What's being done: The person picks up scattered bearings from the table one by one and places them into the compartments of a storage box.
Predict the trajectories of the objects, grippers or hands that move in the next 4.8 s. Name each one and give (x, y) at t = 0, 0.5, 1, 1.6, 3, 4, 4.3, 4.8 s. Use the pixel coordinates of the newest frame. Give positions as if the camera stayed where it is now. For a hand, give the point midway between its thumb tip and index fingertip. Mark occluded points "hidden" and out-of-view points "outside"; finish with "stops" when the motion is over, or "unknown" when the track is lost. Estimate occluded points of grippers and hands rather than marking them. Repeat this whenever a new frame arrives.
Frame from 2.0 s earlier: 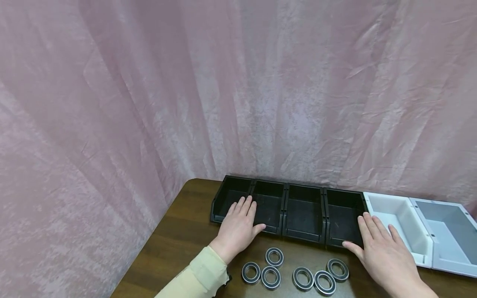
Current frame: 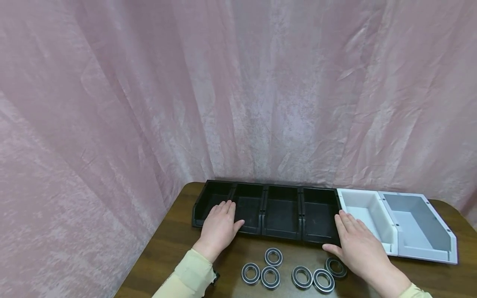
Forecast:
row of black, white and grey storage bins: (313, 215) (305, 215) (300, 214) (294, 215) stops
left hand: (236, 212) (230, 212) (225, 211) (225, 207) (247, 214) stops
right hand: (327, 231) (319, 230) (313, 230) (306, 231) (304, 231) (308, 233) (311, 233) (323, 242)

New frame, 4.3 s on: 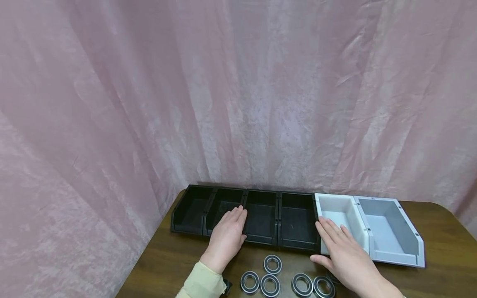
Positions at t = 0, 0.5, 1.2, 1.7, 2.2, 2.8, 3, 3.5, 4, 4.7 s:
right hand: (310, 239) (322, 248) (327, 262) (328, 275) (328, 283) (327, 283) (328, 284) (331, 282) (334, 277) (333, 277)

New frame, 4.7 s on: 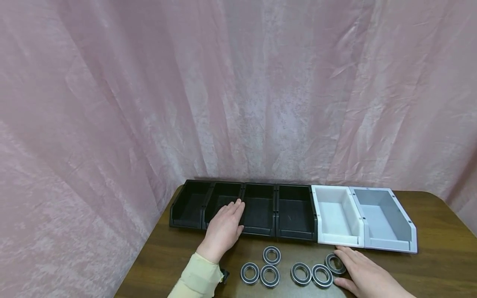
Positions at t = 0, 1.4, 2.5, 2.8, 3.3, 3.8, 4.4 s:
steel ball bearing with black seal: (336, 263) (337, 266) (354, 259) (365, 245) (375, 236) (382, 232) (380, 227)
right hand: (330, 266) (331, 267) (349, 258) (360, 245) (371, 237) (377, 234) (377, 227)

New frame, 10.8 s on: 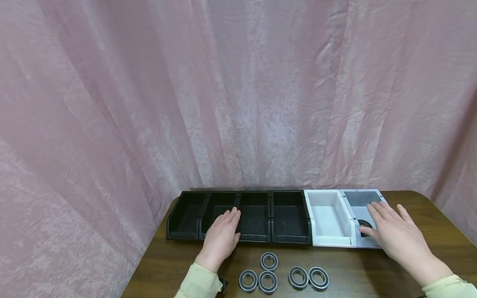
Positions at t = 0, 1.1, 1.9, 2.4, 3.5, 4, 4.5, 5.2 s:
right hand: (360, 217) (342, 234) (335, 251) (328, 260) (316, 272) (313, 275) (311, 277) (309, 276)

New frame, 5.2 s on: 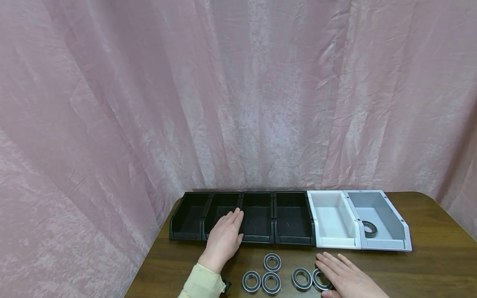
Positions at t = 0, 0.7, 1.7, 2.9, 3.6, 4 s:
steel ball bearing with black seal: (323, 280) (323, 280) (323, 280) (324, 279) (329, 271) (333, 267)
right hand: (312, 277) (314, 280) (314, 281) (316, 280) (322, 271) (326, 267)

